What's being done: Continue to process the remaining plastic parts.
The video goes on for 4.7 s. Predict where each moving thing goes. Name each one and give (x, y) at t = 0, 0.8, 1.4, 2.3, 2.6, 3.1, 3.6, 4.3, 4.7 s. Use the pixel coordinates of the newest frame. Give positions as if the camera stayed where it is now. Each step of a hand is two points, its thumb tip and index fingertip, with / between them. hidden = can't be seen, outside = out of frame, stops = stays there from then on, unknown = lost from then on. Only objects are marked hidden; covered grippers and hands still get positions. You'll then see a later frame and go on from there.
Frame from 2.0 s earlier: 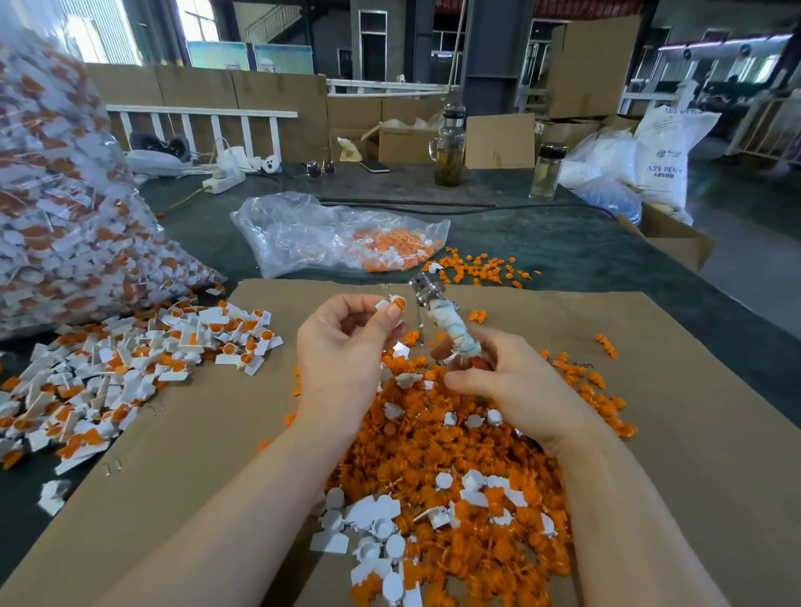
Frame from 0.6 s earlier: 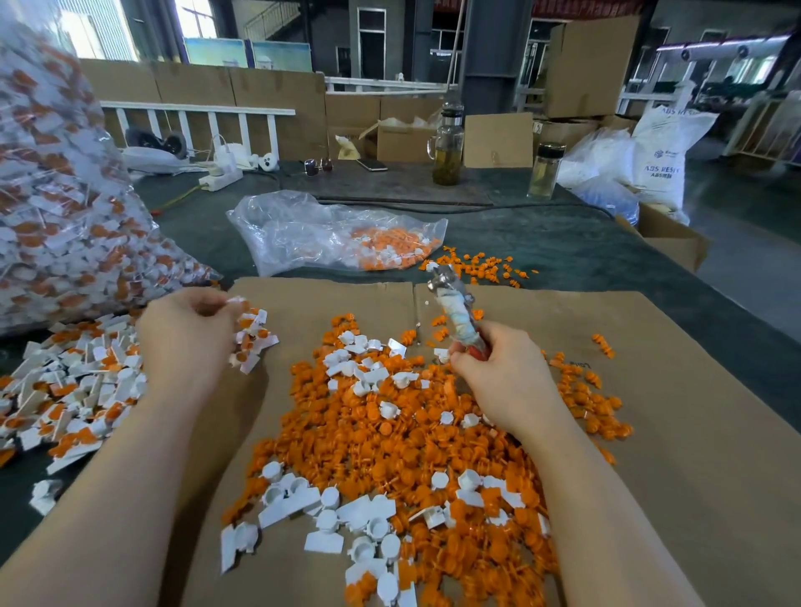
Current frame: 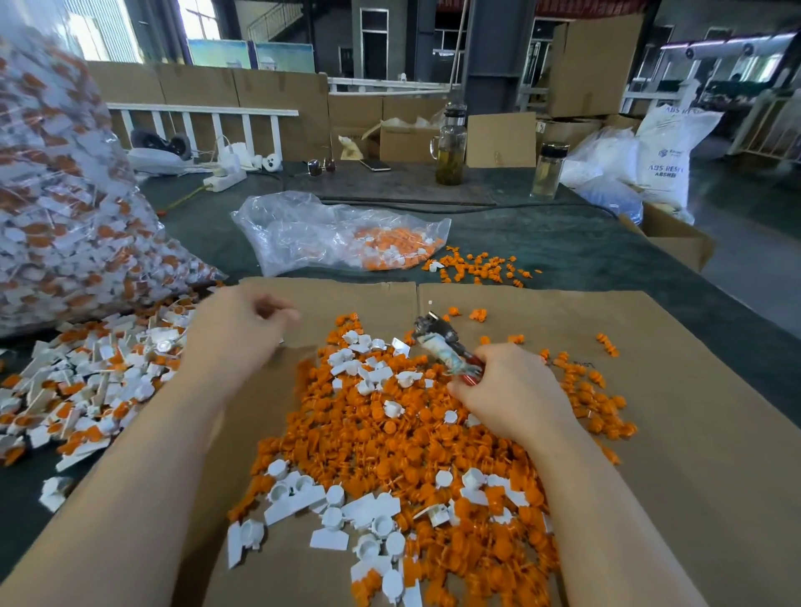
metal cutting pliers with taped handle: (448, 352) (462, 316) (458, 292) (467, 292) (469, 293) (453, 294) (453, 319) (443, 333) (440, 333)
small white plastic housing: hidden hidden (414, 324) (421, 318) (429, 316) (423, 318) (403, 307) (394, 299) (391, 298)
small orange plastic insert: hidden hidden (429, 325) (435, 318) (440, 316) (436, 319) (414, 308) (405, 300) (402, 299)
left hand: (294, 308)/(298, 314) (400, 348)/(389, 348) (424, 335)/(419, 329) (431, 331)/(426, 328) (438, 327)/(429, 321) (434, 319)/(424, 320) (406, 309)/(402, 309) (398, 304)/(398, 301) (397, 303)/(397, 300)
right hand: (441, 378)/(459, 372) (444, 345)/(454, 335) (432, 327)/(431, 320) (437, 320)/(449, 314) (439, 319)/(452, 313) (438, 330)/(440, 320) (441, 364)/(436, 344) (448, 383)/(432, 384) (445, 375)/(431, 379)

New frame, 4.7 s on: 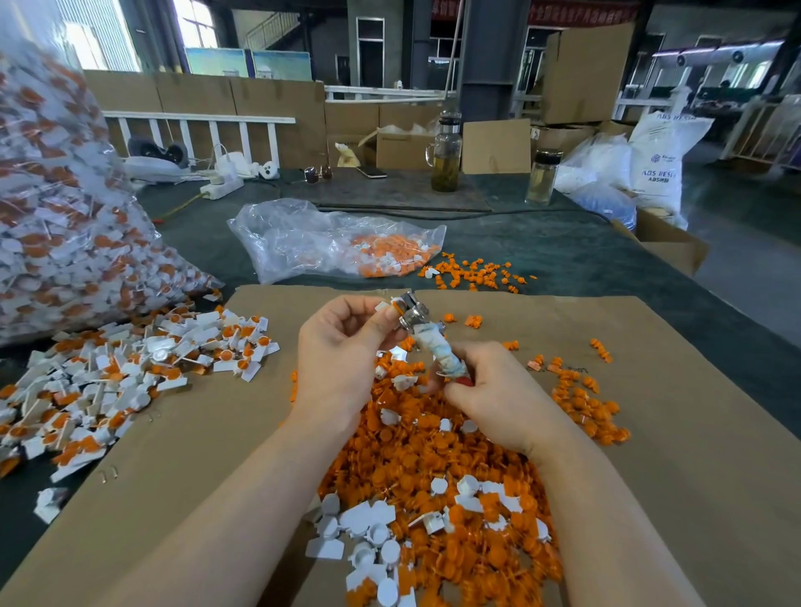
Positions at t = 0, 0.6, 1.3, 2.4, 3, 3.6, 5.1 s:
metal cutting pliers with taped handle: (434, 340) (470, 327) (447, 363) (466, 312) (472, 296) (474, 295) (434, 360)
small white plastic housing: hidden hidden hidden (411, 349) (406, 324) (426, 319) (379, 313)
small orange plastic insert: hidden hidden hidden hidden (440, 331) (441, 320) (575, 346)
left hand: (392, 311)/(392, 309) (184, 330)/(190, 318) (405, 354)/(407, 346) (402, 348)/(423, 339) (413, 330)/(402, 331) (434, 335)/(428, 336) (379, 313)/(374, 310)
right hand: (440, 382)/(426, 387) (466, 356)/(479, 367) (450, 392)/(469, 389) (449, 354)/(454, 330) (443, 329)/(449, 327) (443, 320)/(453, 315) (456, 382)/(447, 359)

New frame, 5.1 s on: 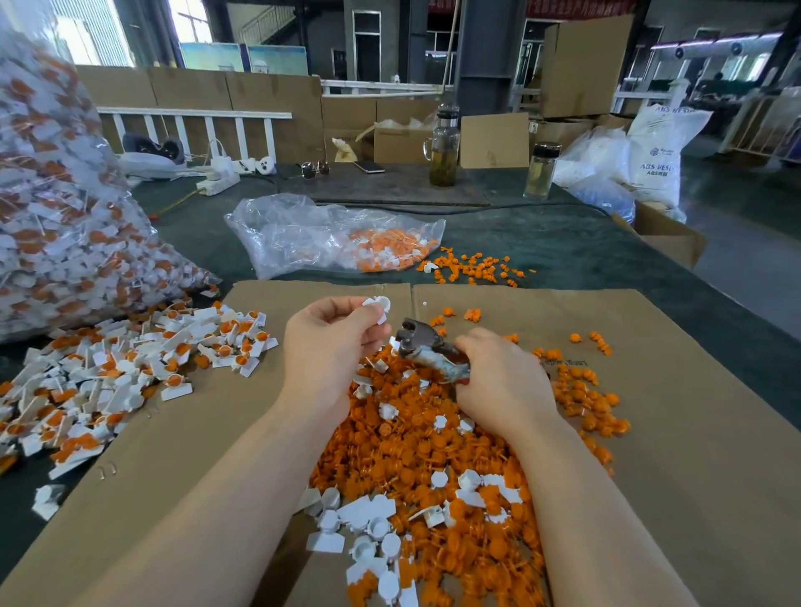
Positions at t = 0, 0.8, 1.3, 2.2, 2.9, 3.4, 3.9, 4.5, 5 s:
metal cutting pliers with taped handle: (433, 354) (442, 343) (451, 301) (465, 291) (452, 298) (441, 302) (449, 329) (438, 333) (456, 320)
small white plastic housing: (378, 307) (387, 311) (406, 322) (416, 319) (422, 320) (413, 321) (390, 300) (390, 298) (284, 287)
small orange plastic insert: hidden hidden (435, 325) (435, 319) (435, 322) (428, 326) (400, 300) (401, 299) (280, 280)
left hand: (377, 307)/(373, 304) (384, 310)/(381, 308) (409, 325)/(407, 327) (420, 326)/(415, 324) (428, 327)/(426, 322) (425, 318)/(412, 324) (395, 305)/(393, 302) (395, 305)/(394, 302) (276, 287)/(275, 283)
right hand: (455, 376)/(447, 353) (455, 366)/(460, 354) (431, 332)/(434, 328) (441, 317)/(449, 308) (433, 326)/(443, 316) (431, 339)/(429, 327) (434, 370)/(431, 355) (443, 375)/(426, 378) (450, 345)/(452, 352)

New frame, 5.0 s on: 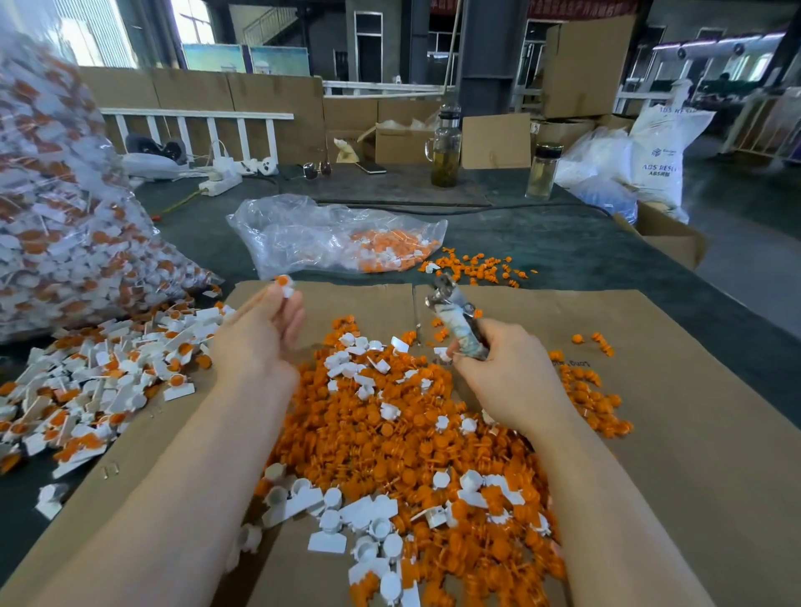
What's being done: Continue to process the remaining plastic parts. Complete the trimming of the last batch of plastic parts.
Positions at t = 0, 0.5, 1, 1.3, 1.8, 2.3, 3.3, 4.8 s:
metal cutting pliers with taped handle: (458, 320) (440, 347) (430, 358) (443, 332) (459, 303) (450, 304) stops
small white plastic housing: hidden hidden hidden hidden (391, 327) (400, 322) (418, 321) (414, 313)
small orange plastic insert: hidden hidden hidden hidden (437, 335) (410, 327) (431, 325) (424, 317)
left hand: (278, 287)/(276, 283) (215, 353)/(216, 325) (367, 357)/(391, 348) (368, 359)/(383, 349) (392, 328)/(386, 321) (400, 327)/(395, 325) (425, 316)/(419, 326) (417, 315)/(411, 319)
right hand: (452, 346)/(454, 352) (440, 371)/(459, 377) (432, 381)/(442, 368) (429, 357)/(448, 349) (439, 337)/(435, 326) (429, 331)/(433, 324) (429, 328)/(438, 329) (424, 322)/(430, 323)

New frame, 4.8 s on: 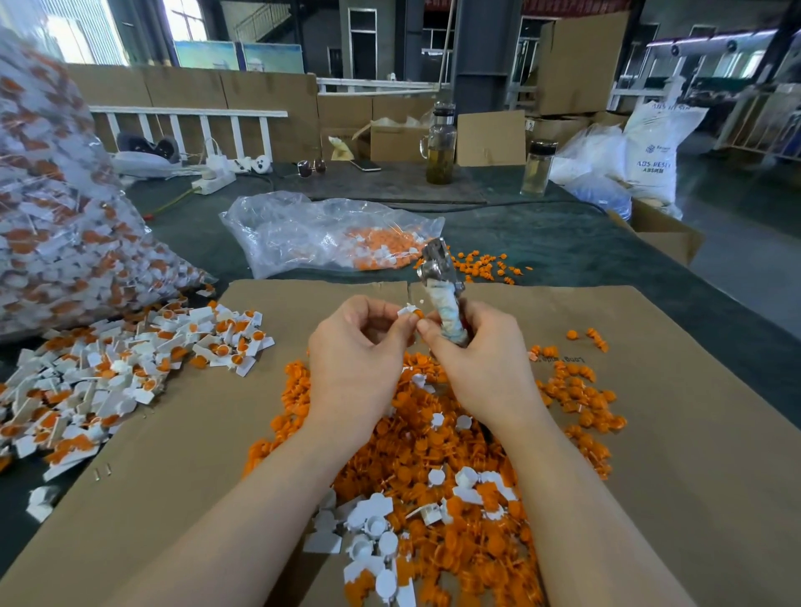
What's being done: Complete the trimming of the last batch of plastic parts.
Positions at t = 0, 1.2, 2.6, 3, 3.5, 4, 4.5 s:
metal cutting pliers with taped handle: (443, 297) (423, 331) (426, 365) (416, 371) (428, 340) (441, 310) (453, 294)
small white plastic housing: (408, 310) (376, 292) hidden hidden hidden hidden hidden
small orange plastic insert: (418, 314) (387, 293) hidden hidden hidden hidden hidden
small white plastic housing: hidden hidden hidden hidden hidden (375, 324) (404, 320)
left hand: (411, 312)/(405, 317) (380, 297)/(382, 297) (313, 314)/(314, 308) (339, 356)/(334, 346) (343, 335)/(344, 325) (386, 329)/(384, 315) (412, 331)/(405, 323)
right hand: (418, 319)/(425, 321) (406, 361)/(409, 360) (420, 390)/(435, 377) (418, 392)/(436, 384) (409, 363)/(444, 361) (423, 337)/(435, 326) (426, 324)/(433, 307)

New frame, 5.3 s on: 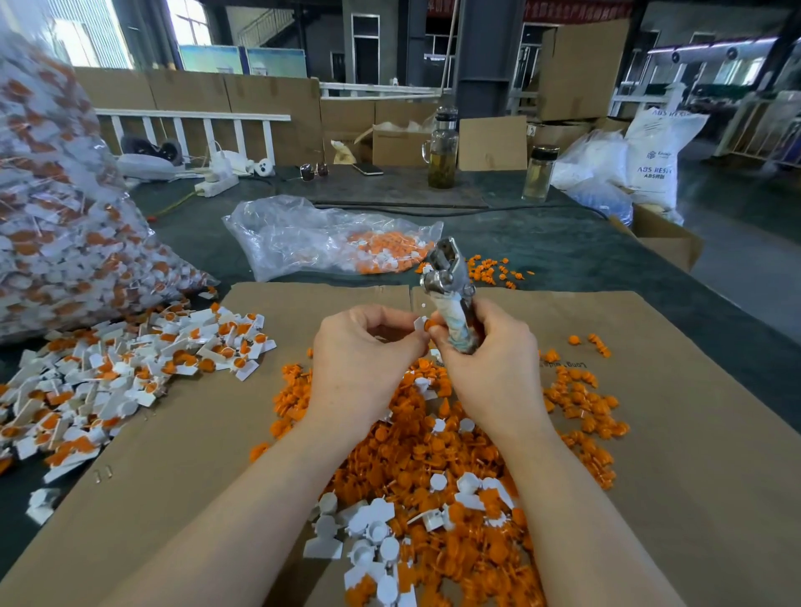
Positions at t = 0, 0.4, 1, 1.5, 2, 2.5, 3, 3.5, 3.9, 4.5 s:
metal cutting pliers with taped handle: (452, 300) (443, 304) (444, 333) (437, 334) (435, 330) (429, 351) (413, 377) (429, 339) (457, 311) (465, 301)
small white plastic housing: (421, 324) (412, 323) (391, 304) (390, 299) (334, 290) hidden hidden hidden hidden hidden
small orange plastic insert: (433, 322) (425, 324) (404, 305) (402, 300) (329, 283) hidden hidden hidden hidden hidden
small white plastic housing: hidden hidden hidden hidden hidden hidden hidden (362, 330) (380, 322) (409, 321)
left hand: (427, 326)/(425, 321) (423, 320)/(415, 324) (397, 308)/(395, 303) (397, 304)/(398, 300) (332, 293)/(334, 289) (185, 343)/(206, 312) (338, 356)/(359, 341) (351, 323)/(365, 313) (388, 326)/(395, 313) (415, 323)/(409, 325)
right hand: (431, 326)/(439, 313) (430, 334)/(432, 317) (427, 376)/(422, 357) (425, 370)/(418, 376) (425, 354)/(429, 356) (418, 375)/(436, 377) (409, 398)/(422, 387) (416, 361)/(430, 363) (434, 334)/(441, 336) (434, 325)/(440, 317)

